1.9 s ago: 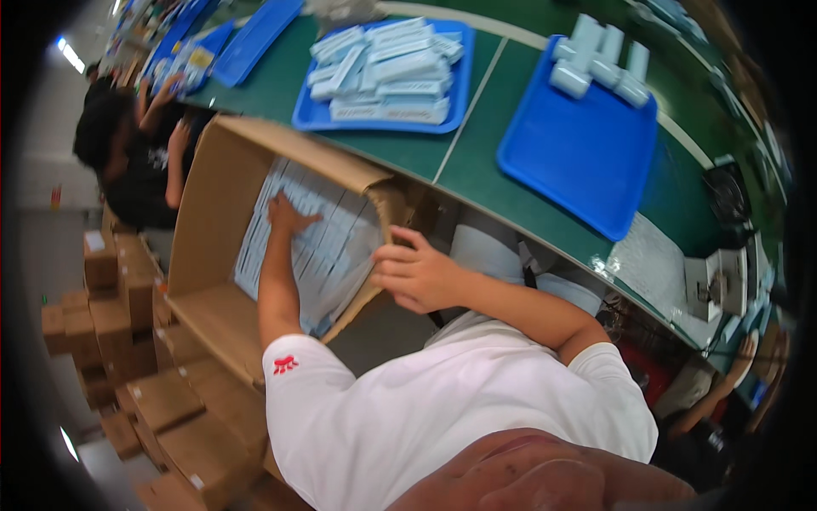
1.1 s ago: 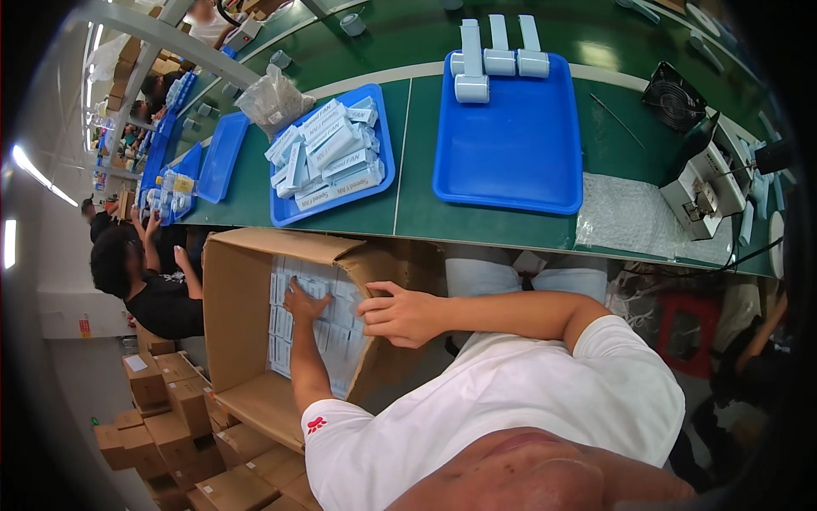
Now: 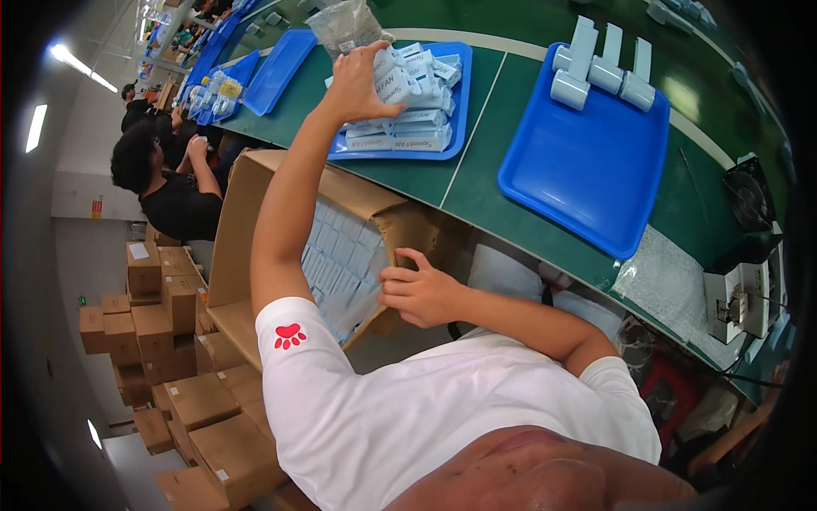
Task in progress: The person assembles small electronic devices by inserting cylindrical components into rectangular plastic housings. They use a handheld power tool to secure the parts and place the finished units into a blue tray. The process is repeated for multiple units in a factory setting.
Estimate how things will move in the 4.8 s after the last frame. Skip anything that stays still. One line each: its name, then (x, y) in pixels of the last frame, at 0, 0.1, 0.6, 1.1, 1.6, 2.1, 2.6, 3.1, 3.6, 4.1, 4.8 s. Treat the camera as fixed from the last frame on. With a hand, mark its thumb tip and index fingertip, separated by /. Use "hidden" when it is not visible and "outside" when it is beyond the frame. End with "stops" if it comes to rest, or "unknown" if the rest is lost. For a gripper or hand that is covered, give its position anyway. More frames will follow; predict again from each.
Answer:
light blue cylindrical fan head: hidden hidden hidden hidden hidden hidden (631, 10) (612, 0) outside (521, 138) (495, 176)
left hand: (399, 104)/(385, 42) (403, 97)/(395, 36) (407, 112)/(404, 40) (410, 127)/(403, 51) (412, 149)/(398, 71) (413, 137)/(398, 77) (553, 25)/(548, 13) (609, 10)/outside outside (509, 130)/(502, 114) (493, 164)/(491, 153)
right hand: (403, 306)/(386, 301) (403, 306)/(388, 301) (396, 305)/(380, 300) (383, 301)/(356, 289) (385, 304)/(352, 291) (477, 280)/(464, 264) (513, 307)/(503, 283) (628, 220)/(629, 213) (622, 212)/(623, 207) (651, 205)/(652, 195) (431, 108)/(434, 93)

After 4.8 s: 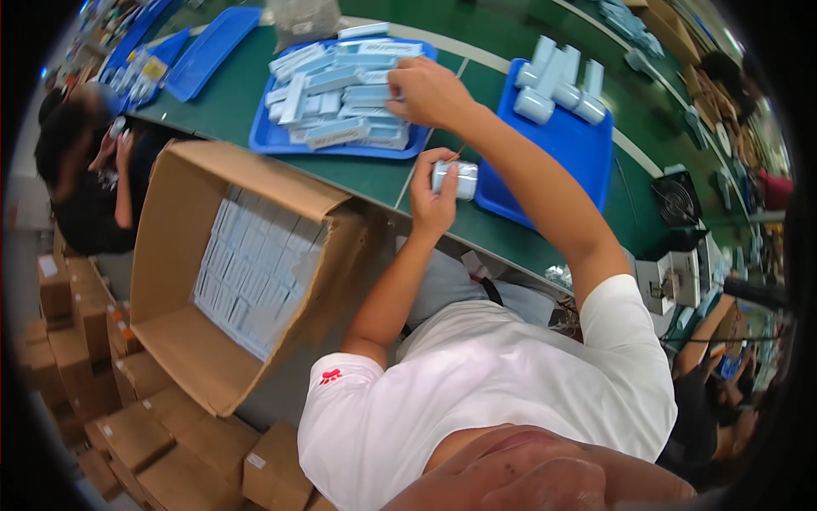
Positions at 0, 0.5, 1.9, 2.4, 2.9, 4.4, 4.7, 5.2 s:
light blue cylindrical fan head: (456, 179) (455, 179) (580, 265) (574, 270) (568, 265) (553, 238) (556, 220) (565, 123)
light blue rectangular handle housing: (373, 95) (576, 177) (650, 247) (648, 263) (637, 271) (598, 239) (605, 214) (587, 90)
left hand: (451, 166)/(449, 155) (442, 163)/(444, 157) (588, 257)/(589, 246) (582, 264)/(581, 250) (578, 277)/(578, 243) (560, 241)/(571, 205) (561, 245)/(560, 183) (468, 170)/(471, 158)
right hand: (391, 105)/(396, 89) (567, 181)/(564, 161) (662, 218)/(638, 200) (659, 233)/(635, 214) (645, 244)/(615, 219) (561, 237)/(589, 218) (576, 214)/(595, 188) (576, 84)/(582, 77)

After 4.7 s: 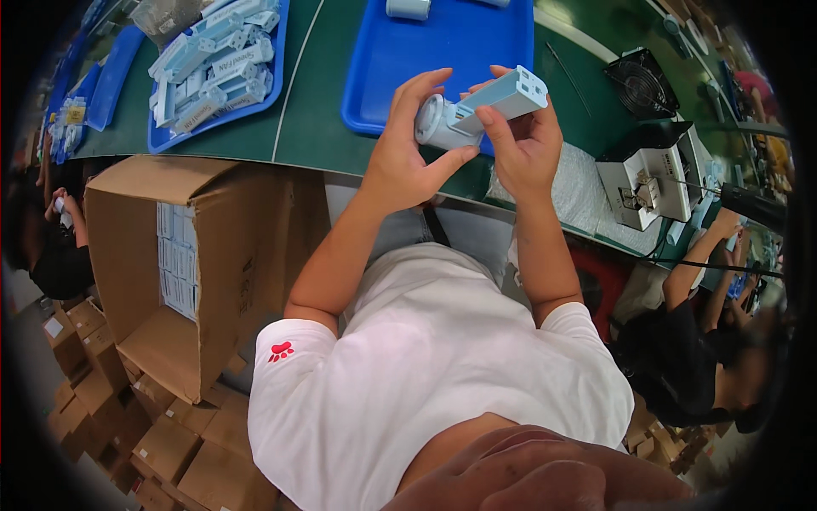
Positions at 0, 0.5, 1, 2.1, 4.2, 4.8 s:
light blue cylindrical fan head: (443, 123) (459, 10) stops
light blue rectangular handle housing: (503, 98) outside outside stops
light blue cylindrical fan head: hidden hidden outside (286, 134) (405, 194) (417, 196)
light blue rectangular handle housing: hidden hidden hidden hidden (502, 134) (487, 156)
left hand: (468, 153)/(445, 76) (341, 95)/(338, 81) (350, 118)/(348, 107) (313, 139)/(271, 110) (378, 188)/(422, 142) (382, 160)/(430, 145)
right hand: (472, 109)/(496, 70) outside outside (294, 139)/(236, 144) (476, 170)/(476, 106) (449, 196)/(456, 131)

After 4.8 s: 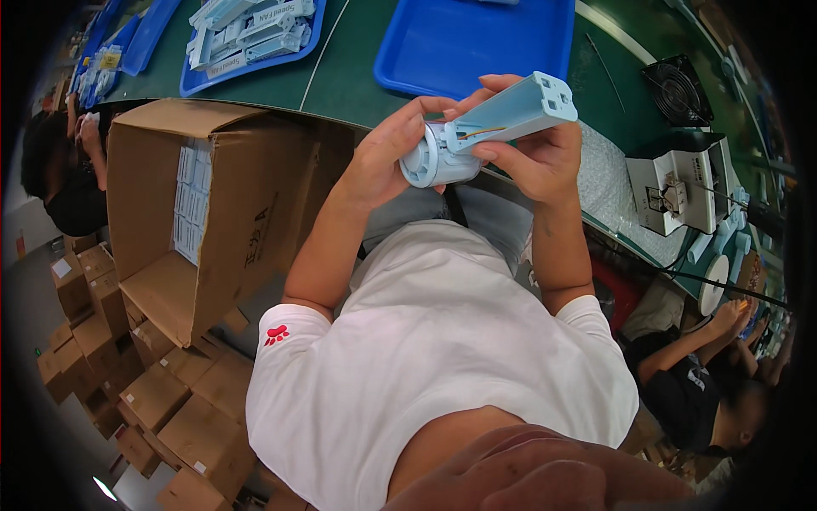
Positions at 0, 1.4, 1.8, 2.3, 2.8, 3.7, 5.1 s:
light blue cylindrical fan head: (438, 155) (433, 116) (422, 108) (511, 35) (536, 1) stops
light blue rectangular handle housing: (511, 112) (502, 109) (484, 113) outside outside stops
light blue cylindrical fan head: hidden hidden hidden hidden hidden outside (307, 95)
left hand: (405, 110)/(456, 107) (463, 127)/(443, 61) (463, 119)/(425, 56) (426, 97)/(381, 39) (346, 68)/(344, 59) (363, 89)/(361, 79) (324, 96)/(294, 86)
right hand: (470, 154)/(482, 87) (441, 130)/(486, 86) (434, 120)/(475, 86) (520, 7)/outside outside outside (293, 27)/(292, 9)

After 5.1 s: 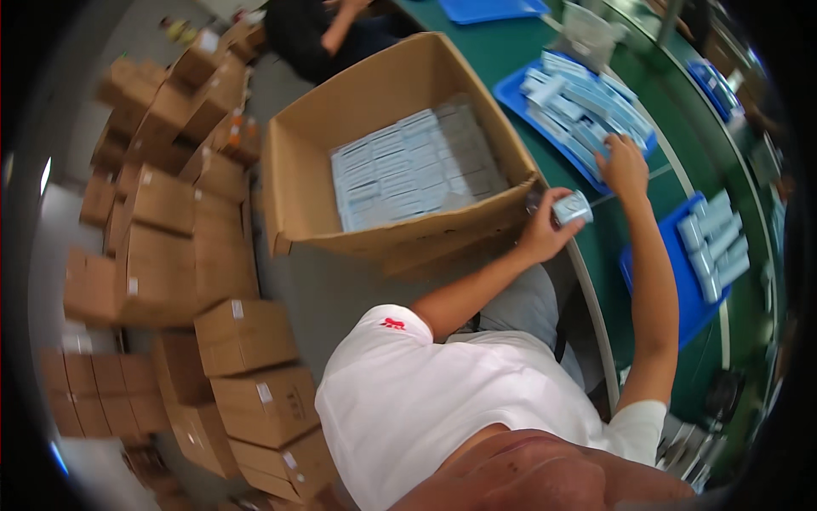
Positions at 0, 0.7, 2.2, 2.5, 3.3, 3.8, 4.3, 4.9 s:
light blue cylindrical fan head: (571, 208) (584, 226) (618, 315) (627, 308) (625, 280) (627, 286) (634, 277) (634, 279)
light blue rectangular handle housing: (595, 141) (682, 256) (657, 282) (677, 300) (649, 323) (651, 321) (636, 319) (622, 330)
left hand: (579, 222)/(569, 192) (594, 229)/(591, 212) (627, 321)/(639, 290) (629, 337)/(645, 290) (620, 311)/(640, 262) (630, 303)/(655, 275) (623, 316)/(649, 261) (621, 303)/(642, 253)
right hand: (599, 155)/(608, 143) (691, 264)/(706, 250) (638, 308)/(664, 299) (647, 314)/(673, 307) (628, 312)/(650, 307) (629, 308)/(652, 304) (622, 305)/(647, 298) (611, 319)/(631, 309)

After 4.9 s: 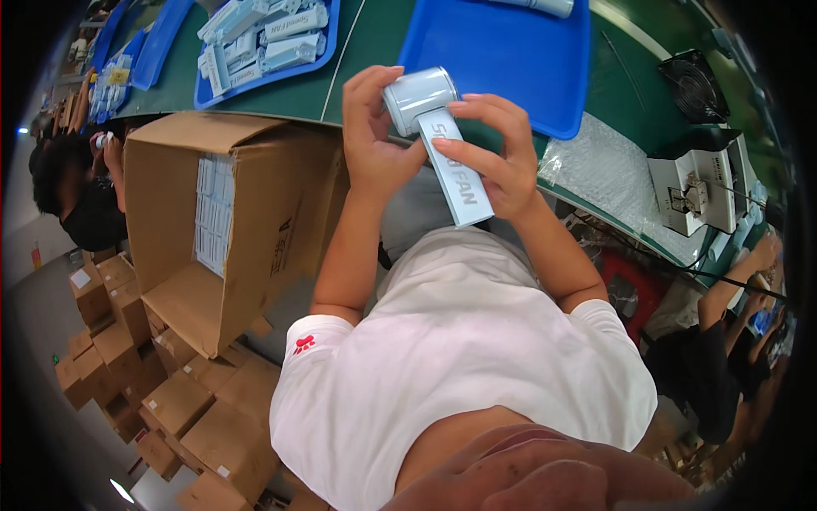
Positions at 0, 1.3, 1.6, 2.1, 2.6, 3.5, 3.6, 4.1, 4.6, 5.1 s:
light blue cylindrical fan head: (420, 98) (449, 5) stops
light blue rectangular handle housing: (456, 166) outside stops
light blue cylindrical fan head: hidden hidden hidden hidden outside (445, 121) (454, 123) (463, 97) (449, 98) (462, 109)
light blue rectangular handle housing: hidden (287, 64) (287, 64) (293, 69) (273, 64) (470, 47) (482, 51) (591, 61) (608, 93) (592, 77)
left hand: (445, 129)/(396, 68) (318, 75)/(302, 63) (325, 84)/(311, 71) (345, 87)/(328, 81) (319, 80)/(304, 78) (467, 168)/(415, 81) (472, 155)/(429, 82) (423, 74)/(461, 64) (467, 116)/(447, 64) (490, 138)/(462, 67)
right hand: (441, 162)/(434, 138) outside outside outside outside (438, 153)/(430, 45) (444, 153)/(440, 48) (532, 106)/(570, 40) (577, 103)/(593, 60) (613, 73)/(566, 58)

